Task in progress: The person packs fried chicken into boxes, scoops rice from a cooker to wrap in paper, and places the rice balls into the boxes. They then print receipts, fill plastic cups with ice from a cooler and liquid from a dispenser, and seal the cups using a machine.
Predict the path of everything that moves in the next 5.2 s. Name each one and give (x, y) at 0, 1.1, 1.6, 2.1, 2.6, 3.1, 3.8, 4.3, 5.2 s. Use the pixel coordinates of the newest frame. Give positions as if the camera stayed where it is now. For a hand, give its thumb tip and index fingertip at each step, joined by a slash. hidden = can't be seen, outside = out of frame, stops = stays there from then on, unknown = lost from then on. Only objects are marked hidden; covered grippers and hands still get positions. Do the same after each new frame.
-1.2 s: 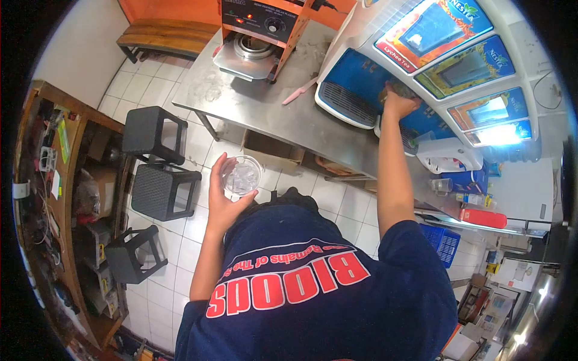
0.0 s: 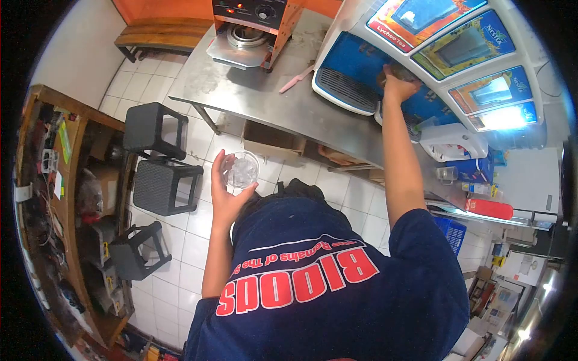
clear plastic cup with ice: (241, 170) (378, 99) (404, 79) (401, 78) (398, 80) (398, 78) (401, 80) (398, 76) (383, 84)
clear plastic cup with ice: (400, 74) (394, 107) (383, 137) stops
left hand: (256, 185)/(223, 151) (383, 116)/(369, 77) (409, 88)/(400, 62) (406, 86)/(397, 63) (402, 87)/(395, 68) (403, 85)/(396, 60) (407, 87)/(399, 63) (404, 86)/(394, 60) (386, 97)/(378, 59)
right hand: (385, 65)/(417, 74) (389, 107)/(413, 103) (379, 139)/(398, 133) (377, 139)/(400, 130) (392, 162)/(408, 162) (397, 161)/(410, 163) (391, 165)/(405, 165) (390, 162)/(404, 161) (353, 159)/(353, 153)

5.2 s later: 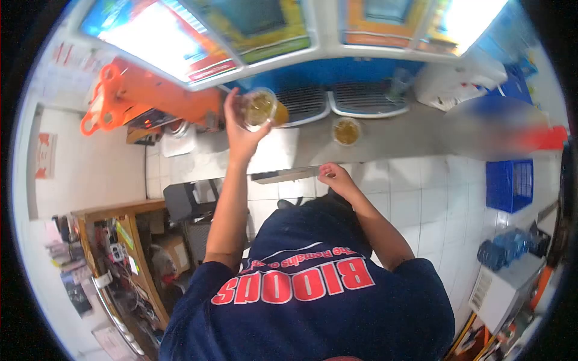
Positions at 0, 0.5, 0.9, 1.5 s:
clear plastic cup with ice: (262, 108) (153, 164) (146, 146) (167, 140)
left hand: (274, 120)/(237, 89) (162, 170)/(142, 149) (153, 156)/(137, 133) (174, 150)/(160, 129)
right hand: (318, 178)/(320, 169) (185, 158)/(191, 147) (188, 171)/(191, 164) (187, 176)/(190, 171)

